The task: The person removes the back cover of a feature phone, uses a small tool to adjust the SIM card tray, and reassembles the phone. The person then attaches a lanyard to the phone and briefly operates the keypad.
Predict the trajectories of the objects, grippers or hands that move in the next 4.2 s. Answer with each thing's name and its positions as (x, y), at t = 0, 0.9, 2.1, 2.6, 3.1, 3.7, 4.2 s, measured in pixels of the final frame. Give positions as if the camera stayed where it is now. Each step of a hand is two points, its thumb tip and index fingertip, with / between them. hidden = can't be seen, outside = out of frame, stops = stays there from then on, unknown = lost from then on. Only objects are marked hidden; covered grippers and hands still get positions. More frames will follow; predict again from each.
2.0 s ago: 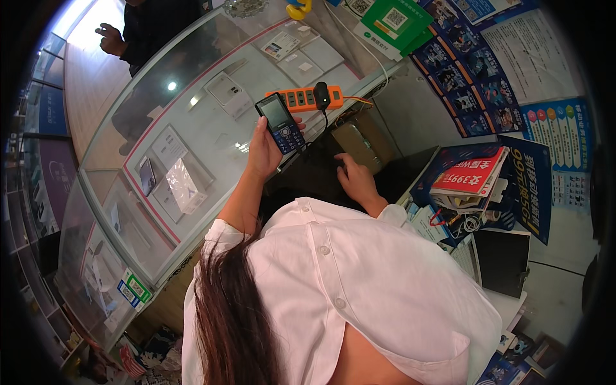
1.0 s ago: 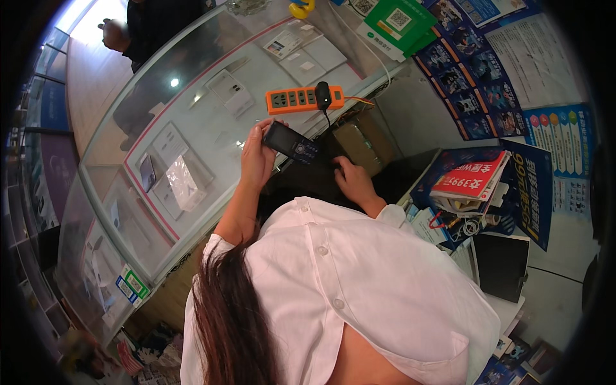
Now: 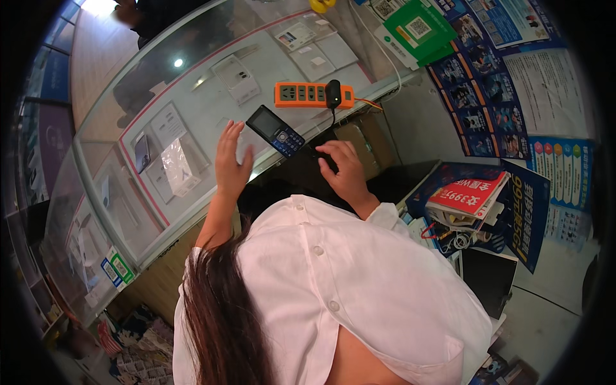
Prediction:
left hand: (252, 148)/(241, 124) (286, 161)/(247, 112) (287, 161)/(250, 111) unknown
right hand: (321, 161)/(321, 150) (304, 157)/(306, 150) (310, 158)/(310, 144) (304, 155)/(302, 139) (294, 147)/(291, 133) (300, 146)/(302, 132) (301, 156)/(305, 145)

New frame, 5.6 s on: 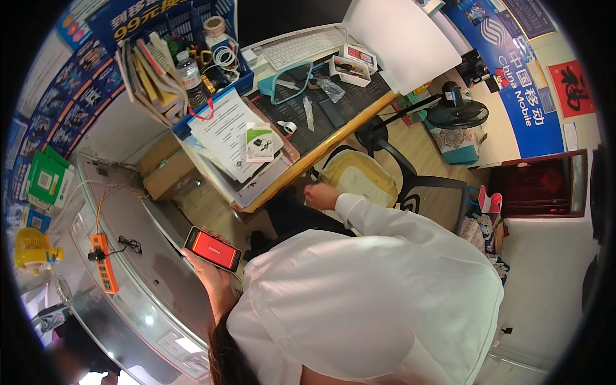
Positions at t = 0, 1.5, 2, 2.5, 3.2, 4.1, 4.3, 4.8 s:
blue feature phone: (213, 249) (322, 129) (326, 134) (334, 133) (336, 132) (343, 135) stops
thin metal pin: hidden hidden hidden (344, 92) hidden (356, 134) stops
left hand: (181, 247)/(204, 229) (321, 124)/(321, 116) (329, 123)/(329, 119) (339, 126)/(339, 120) (342, 127)/(342, 120) (351, 128)/(345, 121) stops
right hand: (306, 198)/(307, 195) (347, 92)/(347, 87) (344, 92)/(341, 89) (346, 87)/(346, 84) (351, 87)/(351, 85) (360, 137)/(364, 137) (356, 137)/(360, 137) (359, 132)/(361, 126)

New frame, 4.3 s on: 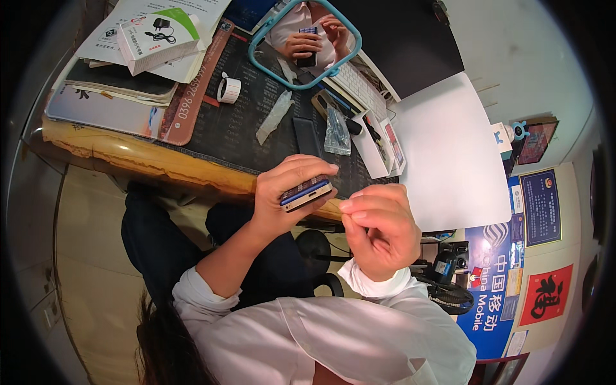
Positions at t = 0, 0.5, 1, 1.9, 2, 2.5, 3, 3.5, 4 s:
blue feature phone: (306, 193) (307, 188) (300, 181) (308, 188) stops
thin metal pin: (340, 201) (350, 201) (357, 196) (331, 188) stops
left hand: (328, 195)/(332, 168) (327, 192)/(332, 165) (320, 179)/(326, 159) (323, 192)/(329, 163) (323, 193)/(329, 163) (324, 195)/(329, 164) (329, 197)/(328, 166) (327, 192)/(331, 166) (323, 194)/(330, 166)
right hand: (336, 214)/(356, 213) (357, 203)/(372, 191) (368, 201)/(381, 190) (338, 196)/(352, 188) (338, 197)/(352, 189) (335, 195)/(346, 188) (328, 203)/(335, 195) (352, 218)/(360, 212) (343, 195)/(356, 193)

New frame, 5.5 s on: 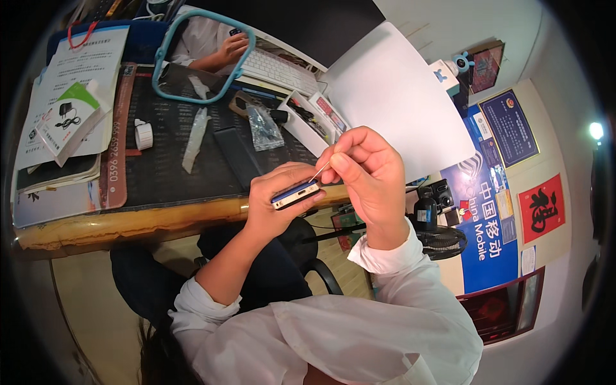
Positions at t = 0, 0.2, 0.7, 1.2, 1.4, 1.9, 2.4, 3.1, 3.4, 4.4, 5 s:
thin metal pin: (321, 170) (338, 183) (345, 192) (346, 182) (346, 171) (335, 198) (320, 196) (312, 201) (310, 202) hidden (309, 200)
right hand: (334, 160)/(334, 152) (352, 170)/(352, 161) (350, 178)/(348, 170) (348, 174)/(337, 164) (350, 173)/(336, 163) (339, 196)/(344, 187) (328, 197)/(329, 189) (324, 202)/(322, 194) (322, 204)/(320, 195) (322, 207)/(317, 197) (323, 200)/(318, 192)

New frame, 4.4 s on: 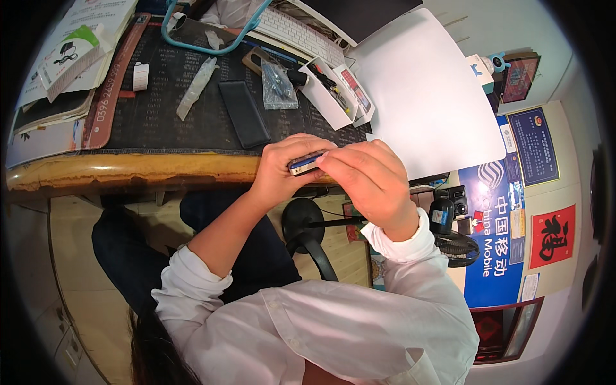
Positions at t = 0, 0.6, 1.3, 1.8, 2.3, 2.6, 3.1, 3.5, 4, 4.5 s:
thin metal pin: hidden (317, 164) (327, 166) (337, 158) (326, 166) hidden hidden hidden hidden (328, 166)
right hand: (333, 176)/(328, 161) (334, 168)/(330, 156) (339, 163)/(339, 162) (349, 161)/(343, 156) (336, 173)/(341, 164) (337, 173)/(338, 159) (338, 178)/(334, 164) (334, 188)/(330, 178) (342, 169)/(337, 164) (338, 164)/(340, 163)

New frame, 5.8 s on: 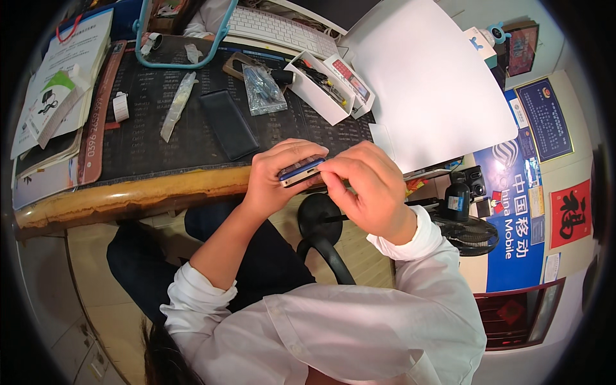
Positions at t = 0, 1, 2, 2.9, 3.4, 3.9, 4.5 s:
right hand: (326, 173)/(330, 165) (327, 192)/(317, 183) (328, 186)/(330, 175) (332, 177)/(328, 168) (334, 166)/(334, 163) (328, 174)/(329, 166) (336, 172)/(333, 164)

